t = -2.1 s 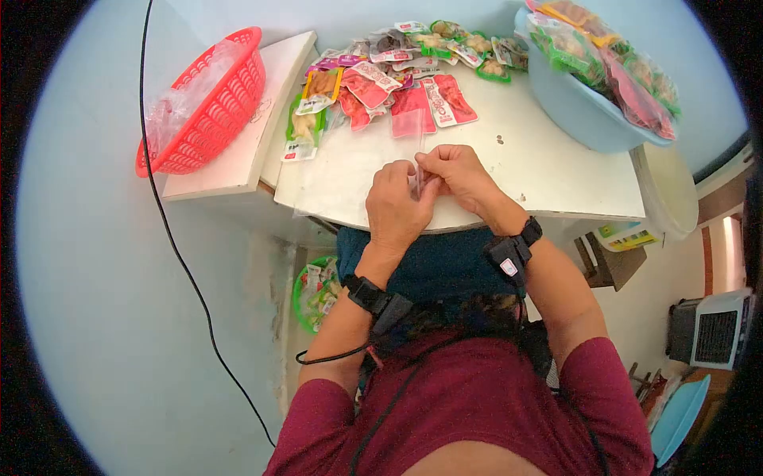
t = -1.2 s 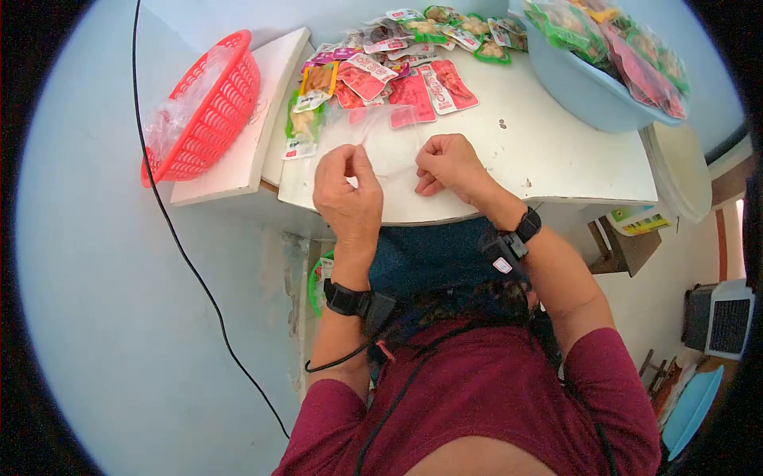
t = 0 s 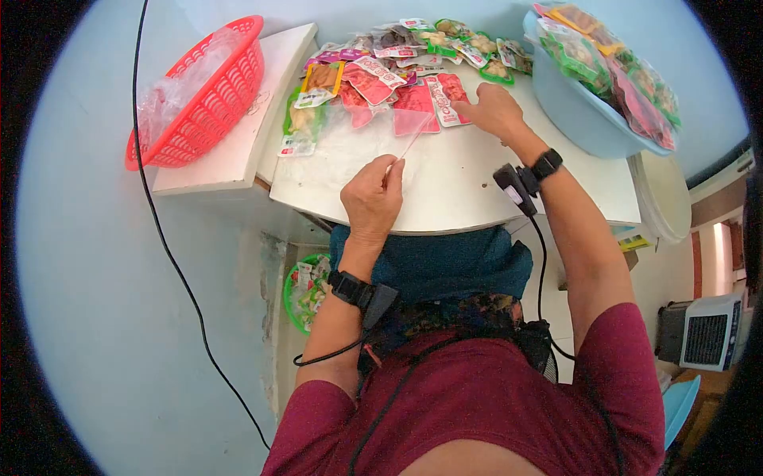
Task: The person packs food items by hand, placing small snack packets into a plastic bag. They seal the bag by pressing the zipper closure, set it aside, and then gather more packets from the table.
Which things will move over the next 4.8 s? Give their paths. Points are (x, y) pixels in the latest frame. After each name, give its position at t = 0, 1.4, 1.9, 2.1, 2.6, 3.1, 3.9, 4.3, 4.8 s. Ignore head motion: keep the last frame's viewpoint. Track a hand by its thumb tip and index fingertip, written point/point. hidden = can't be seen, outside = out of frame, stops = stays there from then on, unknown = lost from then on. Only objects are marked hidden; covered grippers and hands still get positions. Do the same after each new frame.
clear zip bag: (358, 143) (372, 159) (378, 166) (386, 169) (382, 166) (382, 164) (374, 168) (378, 168) (388, 164)
red and white snack packet: (449, 99) (469, 199) (435, 184) (414, 179) (388, 156) (385, 155) (385, 156) (390, 157) (398, 156)
red and white snack packet: (414, 109) (414, 109) (414, 109) (414, 109) (414, 109) (414, 109) (409, 107) (471, 112) (519, 137)
left hand: (399, 163)/(393, 161) (410, 179)/(406, 170) (427, 191)/(424, 178) (433, 194)/(431, 181) (429, 197)/(428, 186) (419, 192)/(417, 181) stops
right hand: (456, 106)/(482, 104) (496, 173)/(485, 175) (468, 175)/(452, 171) (446, 171)/(431, 166) (416, 160)/(416, 150) (424, 167)/(420, 167) (409, 127)/(400, 107) (472, 141)/(470, 119) (556, 140)/(538, 133)

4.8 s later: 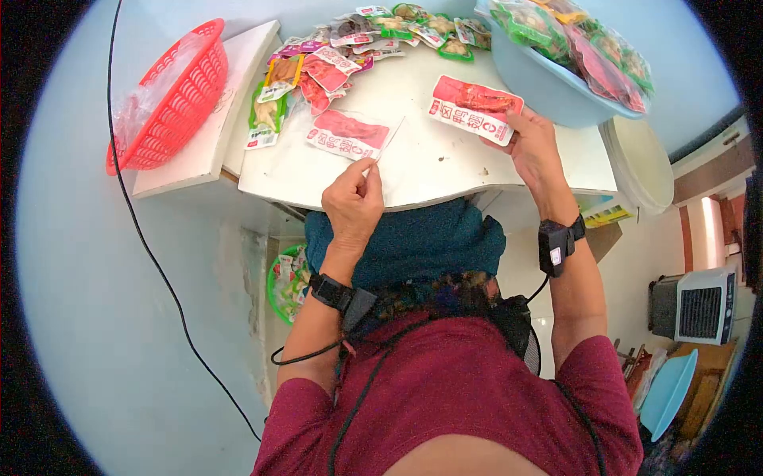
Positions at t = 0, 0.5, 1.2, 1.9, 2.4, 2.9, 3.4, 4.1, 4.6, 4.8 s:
clear zip bag: (340, 145) (338, 145) (332, 144) (332, 138) (330, 143) (328, 138) (325, 141) (330, 143) (337, 148) (339, 146)
red and white snack packet: (348, 136) (343, 137) (307, 129) hidden hidden hidden hidden hidden hidden hidden
red and white snack packet: (476, 109) (434, 162) (346, 137) (329, 131) (327, 133) (322, 132) (318, 131) (331, 134) stops
red and white snack packet: (324, 74) (324, 74) (324, 74) (324, 74) (324, 74) (324, 74) (323, 75) (436, 107) (434, 176) (419, 176)
right hand: (509, 106)/(492, 102) (480, 149)/(465, 153) (387, 142)/(379, 143) (376, 129)/(363, 125) (380, 150)/(373, 158) (379, 69)/(386, 78) (340, 73)/(349, 76) (488, 113)/(488, 117) (479, 176)/(482, 182) (457, 173)/(463, 181)

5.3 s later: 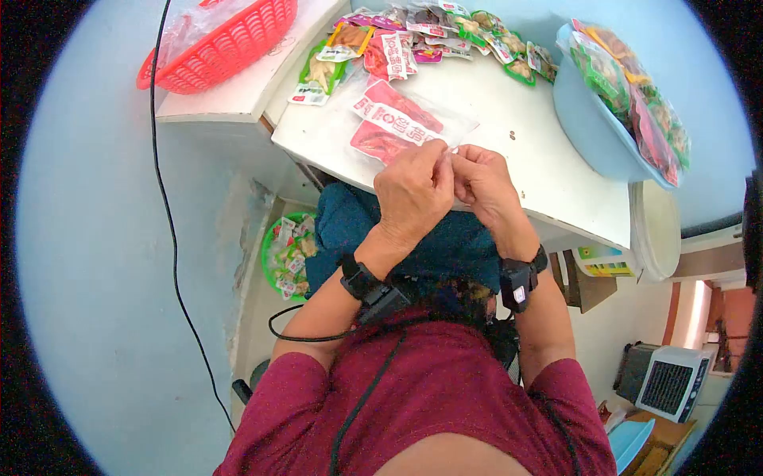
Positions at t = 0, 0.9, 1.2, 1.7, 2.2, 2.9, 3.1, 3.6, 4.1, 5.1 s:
clear zip bag: (399, 125) (387, 128) (386, 126) (381, 125) (380, 124) (394, 127) (395, 129) (392, 128) (389, 128) (412, 134)
red and white snack packet: (403, 107) (399, 111) (396, 109) (396, 108) (395, 107) (404, 110) (404, 111) (395, 107) (400, 104) (422, 114)
red and white snack packet: (393, 137) (362, 141) (355, 139) (356, 138) (355, 137) (367, 141) (368, 142) (363, 142) (335, 145) hidden
red and white snack packet: (386, 56) (386, 56) (386, 56) (381, 52) (390, 46) (506, 172) (491, 177) (452, 155) (377, 134) hidden
left hand: (442, 157)/(441, 144) (425, 154)/(427, 139) (422, 155)/(423, 143) (425, 159)/(428, 153) (425, 159)/(428, 151) (431, 150)/(431, 141) (435, 150)/(434, 140) (436, 151)/(435, 141) (434, 154)/(432, 142) (420, 116)/(419, 104)
right hand: (446, 154)/(448, 163) (414, 156)/(417, 166) (469, 127)/(472, 145) (399, 70)/(418, 82) (419, 57)/(421, 59) (557, 177)/(555, 181) (536, 183)/(535, 186) (499, 164)/(497, 168) (429, 151)/(429, 152) (439, 187)/(434, 193)

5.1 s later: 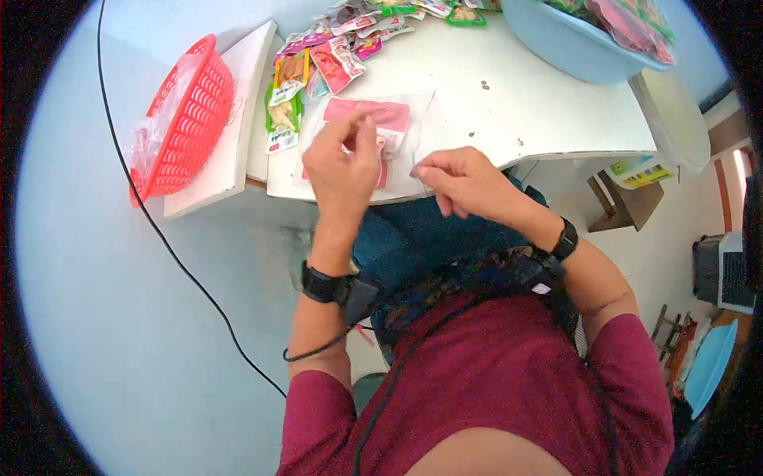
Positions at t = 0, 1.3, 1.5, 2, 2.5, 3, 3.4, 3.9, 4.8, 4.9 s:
clear zip bag: (370, 140) (388, 68) (397, 85) (408, 98) (445, 92) (452, 98) (455, 104) (458, 107) (449, 111) (452, 105)
red and white snack packet: (370, 117) (445, 111) (452, 126) (459, 131) (480, 131) (496, 124) (501, 122) (504, 128) (507, 123) (511, 121)
left hand: (368, 120)/(363, 109) (253, 14)/(266, 13) (262, 41)/(275, 36) (274, 44)/(270, 34) (436, 34)/(423, 19) (443, 41)/(419, 31) (453, 50)/(440, 39) (453, 52)/(436, 46) (380, 78)/(364, 78) (347, 87)/(334, 91)
right hand: (419, 178)/(422, 184) (512, 15)/outside (511, 15)/outside (496, 25)/outside (507, 24)/outside (489, 28)/(479, 20) (490, 22)/(483, 28) (486, 34)/(475, 39) (493, 35)/(478, 37) (499, 34)/(484, 34)

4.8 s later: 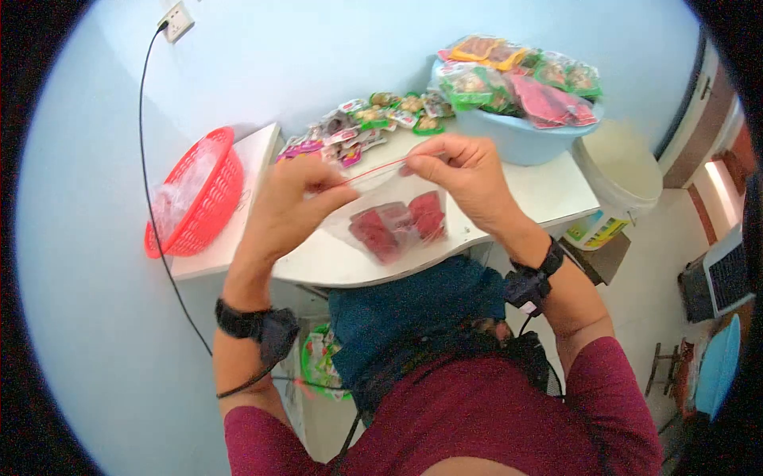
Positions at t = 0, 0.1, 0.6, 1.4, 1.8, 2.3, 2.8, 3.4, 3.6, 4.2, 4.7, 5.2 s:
clear zip bag: (389, 212) (391, 208) (393, 212) (387, 222) (397, 237) (397, 249) (429, 155) (542, 74) stops
left hand: (348, 193)/(339, 192) (329, 197)/(321, 199) (327, 196)/(322, 200) (335, 188)/(334, 200) (367, 225)/(367, 230) (371, 236)/(372, 239) (363, 227)/(364, 232) (363, 229)/(364, 235) (364, 230)/(365, 234) (365, 230)/(366, 234) (365, 229)/(367, 234) (354, 211)/(357, 214)
right hand: (413, 160)/(406, 161) (417, 158)/(410, 159) (422, 161)/(414, 161) (418, 250)/(410, 238) (433, 247)/(428, 205) (421, 259)/(411, 227) (460, 169)/(457, 164) (551, 66)/(554, 73) (551, 63)/(574, 47) (518, 93)/(512, 67) (460, 157)/(445, 126) (435, 218)/(434, 191)

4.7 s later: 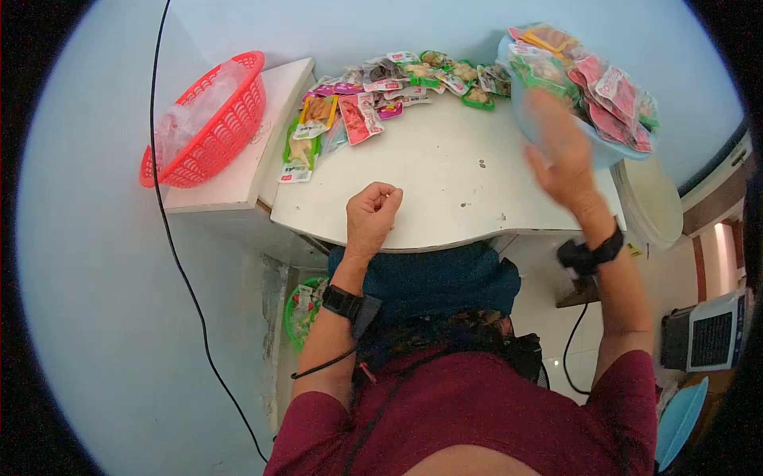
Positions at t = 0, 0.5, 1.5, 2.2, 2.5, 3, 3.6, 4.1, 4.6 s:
red and white snack packet: (360, 118) (360, 118) hidden hidden hidden (359, 110) (402, 140) (386, 137) (386, 137)
left hand: (400, 191)/(400, 197) (391, 169)/(392, 173) (380, 108)/(359, 84) (383, 103)/(372, 75) (377, 105)/(376, 77) (380, 116)/(378, 88) (417, 163)/(426, 148) (405, 161)/(411, 148) (408, 160)/(411, 147)
right hand: (529, 143)/(527, 107) (473, 197)/(478, 168) (475, 192)/(484, 172) (474, 191)/(480, 166) (473, 190)/(480, 167) (472, 190)/(477, 166) (474, 194)/(479, 168) (476, 192)/(482, 170) (478, 192)/(489, 179)

